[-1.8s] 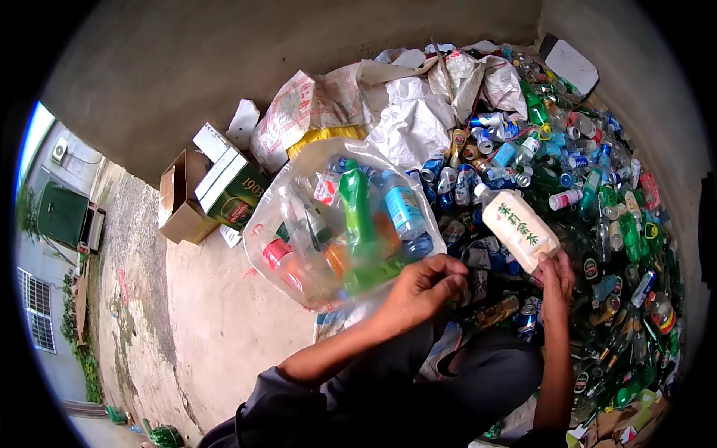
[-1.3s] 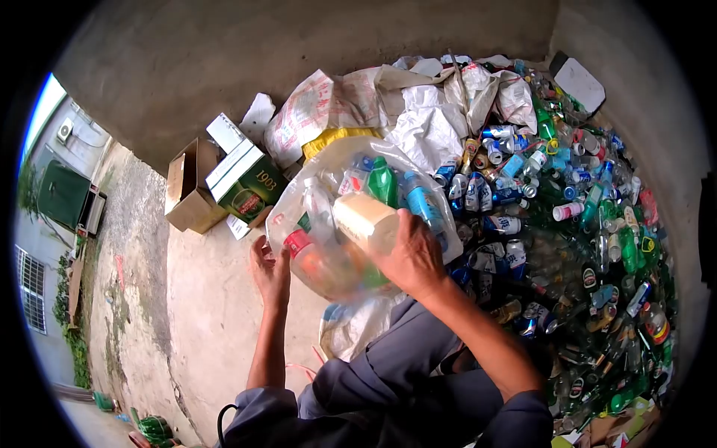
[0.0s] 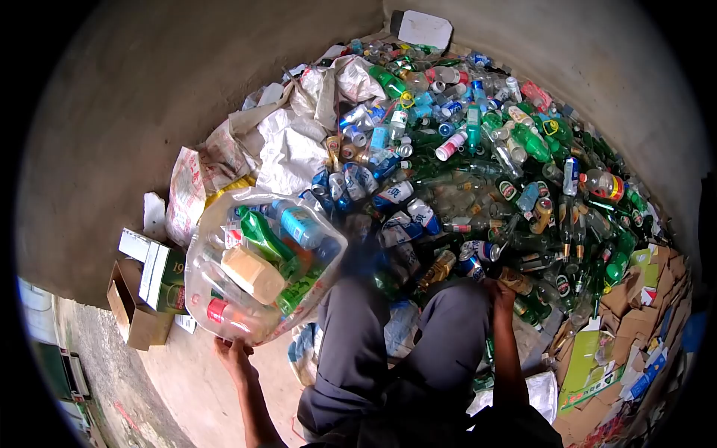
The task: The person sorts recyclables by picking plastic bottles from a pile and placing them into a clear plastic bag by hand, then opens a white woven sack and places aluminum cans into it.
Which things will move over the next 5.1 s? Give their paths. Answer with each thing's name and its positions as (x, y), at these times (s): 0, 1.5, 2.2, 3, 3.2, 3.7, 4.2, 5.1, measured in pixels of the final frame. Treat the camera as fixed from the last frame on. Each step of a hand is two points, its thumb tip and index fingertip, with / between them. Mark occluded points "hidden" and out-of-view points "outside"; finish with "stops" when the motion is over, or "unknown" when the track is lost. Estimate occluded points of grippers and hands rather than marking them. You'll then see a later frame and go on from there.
small clear bottle with light blue label: (528, 198) (528, 198) (528, 198) (528, 198) (528, 198) (528, 198) (527, 197) (334, 230)
left hand: (238, 337)/(230, 329) (391, 255)/(393, 235) (398, 249)/(399, 236) (400, 248)/(397, 241) (403, 247)/(401, 242) (403, 249)/(401, 243) (409, 249)/(404, 244) (372, 269)/(361, 237)
right hand: (486, 284)/(485, 282) (462, 335)/(472, 325) (468, 317)/(473, 313) (485, 305)/(489, 309) (503, 275)/(505, 275) (529, 202)/(521, 209) (533, 202)/(527, 205) (377, 231)/(380, 238)

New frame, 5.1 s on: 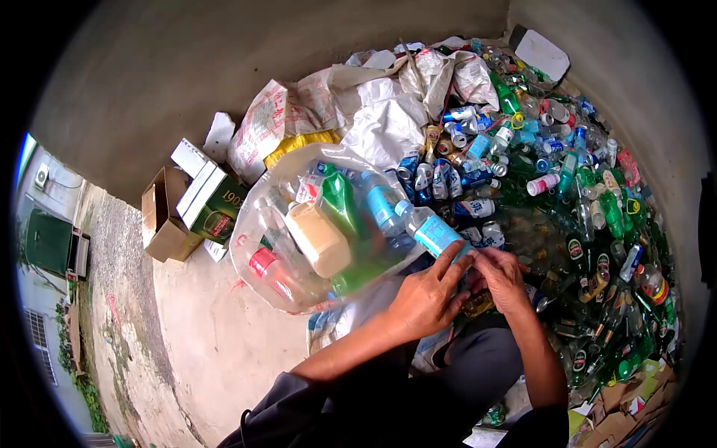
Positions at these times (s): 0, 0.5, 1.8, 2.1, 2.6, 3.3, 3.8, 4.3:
small clear bottle with light blue label: (435, 234) (323, 268) (279, 190) (279, 187) (283, 192) (279, 201) stops
left hand: (462, 292)/(467, 257) (325, 328)/(320, 312) (288, 213)/(284, 195) (287, 202)/(284, 188) (296, 209)/(285, 191) (510, 322)/(522, 307) (505, 320)/(511, 309) (520, 285)/(525, 272)
right hand: (475, 252)/(472, 260) (353, 290)/(367, 262) (442, 243)/(441, 239) (443, 264)/(442, 262) (454, 288)/(459, 281) (525, 244)/(521, 244) (535, 194)/(539, 194) (534, 180)/(536, 192)

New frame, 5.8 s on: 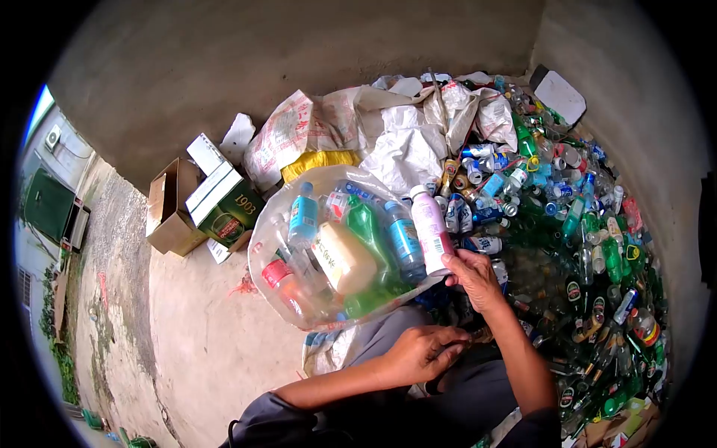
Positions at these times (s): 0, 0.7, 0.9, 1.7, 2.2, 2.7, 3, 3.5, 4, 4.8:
cream tea bottle: (344, 258) (344, 258) (344, 258) (344, 258) (324, 263) (248, 303) (227, 326) (200, 264) (250, 215) (246, 220)
small clear bottle with light blue label: (303, 217) (303, 217) (303, 217) (303, 217) (286, 224) (217, 254) (205, 278) (185, 231) (220, 201) (216, 218)
white and pink bottle: (430, 230) (338, 213) (343, 216) (352, 216) (339, 220) (257, 258) (235, 288) (212, 223) (258, 184) (234, 189)
translucent plastic bag with red print: (345, 246) (345, 246) (345, 246) (336, 248) (323, 251) (262, 291) (243, 317) (245, 263) (266, 224) (264, 228)
left hand: (457, 351)/(465, 336) (282, 302)/(280, 293) (266, 285)/(254, 273) (250, 260)/(254, 261) (229, 262)/(232, 260) (171, 293)/(175, 291) (163, 310)/(167, 308) (141, 259)/(145, 257) (174, 225)/(176, 223) (190, 238)/(193, 236)
right hand: (445, 257)/(439, 258) (345, 228)/(356, 216) (354, 235)/(364, 219) (415, 239)/(421, 251) (415, 236)/(418, 243) (334, 272)/(343, 281) (301, 304)/(309, 309) (277, 196)/(280, 206) (317, 209)/(330, 208) (322, 234)/(326, 239)

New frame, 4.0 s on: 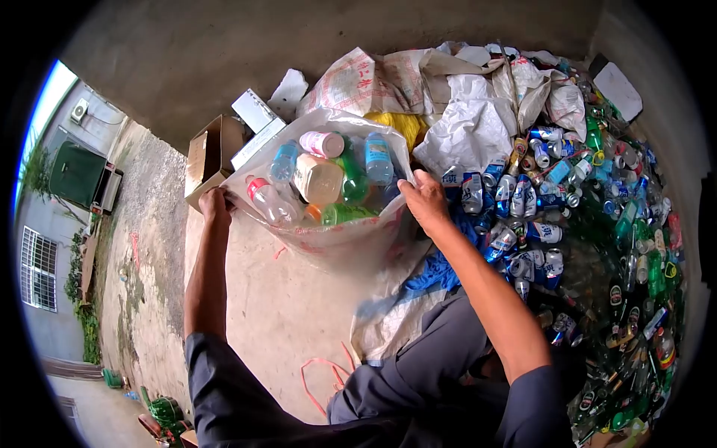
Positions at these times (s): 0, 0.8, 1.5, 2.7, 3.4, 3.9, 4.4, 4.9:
small clear bottle with light blue label: (283, 162) (281, 182) (281, 182) (281, 182) (281, 182) hidden hidden hidden
white and pink bottle: (323, 143) (293, 148) (293, 148) (293, 148) (293, 148) (293, 148) hidden hidden
translucent plastic bag with red print: (330, 188) (328, 193) (321, 192) (346, 198) stops
left hand: (222, 188)/(225, 185) (242, 202)/(245, 200) (236, 247)/(243, 244) (327, 327)/(325, 328) (396, 315)/(397, 318) (393, 358)/(393, 361) (435, 264)/(439, 267) (472, 240)/(476, 246)
right hand: (400, 179)/(412, 178) (402, 207)/(403, 211) (379, 171)/(376, 171) (582, 258)/(574, 259) (487, 366)/(486, 367) (482, 388)/(482, 389) (466, 444)/outside (448, 428)/(463, 420)

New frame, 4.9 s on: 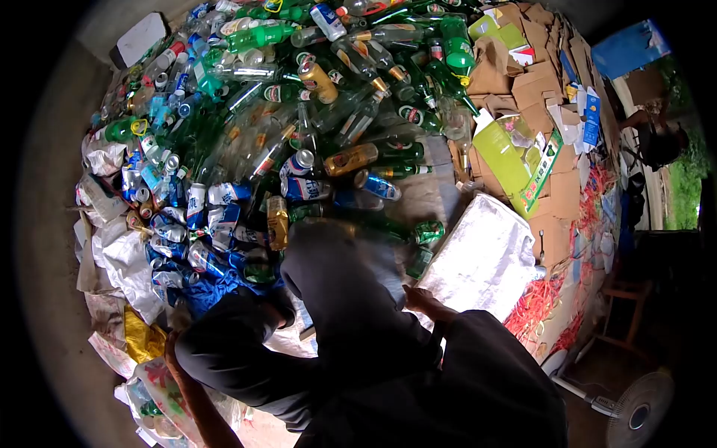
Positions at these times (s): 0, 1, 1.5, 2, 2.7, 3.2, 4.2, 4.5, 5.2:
white woven sack: (479, 267) (484, 260) (500, 259) (470, 194) (272, 128) (247, 187) (189, 243) (186, 288) (141, 304)
left hand: (170, 338)/(176, 330) (168, 329)/(175, 326) (165, 323)/(169, 319) (123, 292)/(125, 283) (179, 255)/(183, 241) (195, 254)/(189, 250) (160, 236)/(169, 220) (223, 296)/(197, 246) (153, 273)/(153, 259)
right hand: (407, 303)/(402, 283) (422, 301)/(421, 296) (483, 263)/(485, 262) (553, 114)/(553, 115) (209, 209)/(210, 202) (283, 232)/(275, 229) (228, 259)/(219, 244) (235, 277)/(226, 258) (251, 290)/(236, 261)

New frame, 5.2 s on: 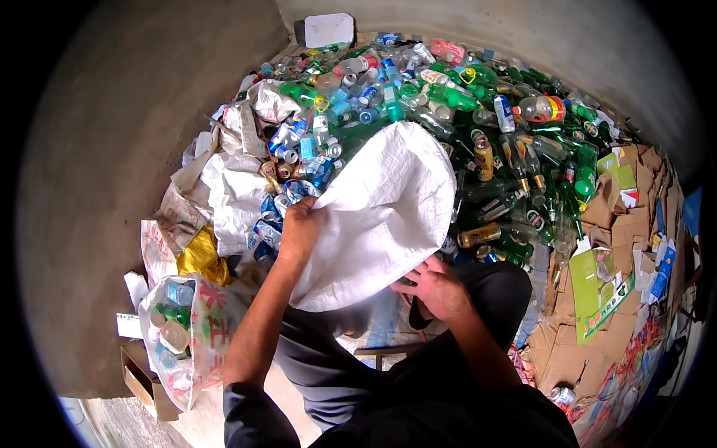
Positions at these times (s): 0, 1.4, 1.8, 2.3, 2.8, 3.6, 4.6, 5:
white woven sack: (375, 218) (236, 195) (252, 222) (259, 213) (262, 210) (261, 217) (264, 209) (260, 208)
gold aluminum can: (404, 248) (404, 248) (402, 250) (408, 253) (391, 206) (245, 230) (239, 229) (229, 232)
crushed green can: (360, 280) (360, 280) (360, 280) (360, 280) (360, 280) (360, 280) (360, 282) (380, 283)
left hand: (325, 214)/(330, 205) (127, 222)/(135, 212) (182, 247)/(188, 242) (192, 233)/(195, 230) (207, 222)/(211, 221) (190, 232)/(196, 227) (197, 230)/(203, 226) (201, 227)/(208, 221)
right hand: (419, 273)/(406, 250) (344, 166)/(329, 163) (391, 252)/(395, 254) (389, 259)/(401, 264) (387, 206)/(387, 216) (259, 220)/(259, 218) (362, 284)/(366, 271) (374, 289)/(381, 292)

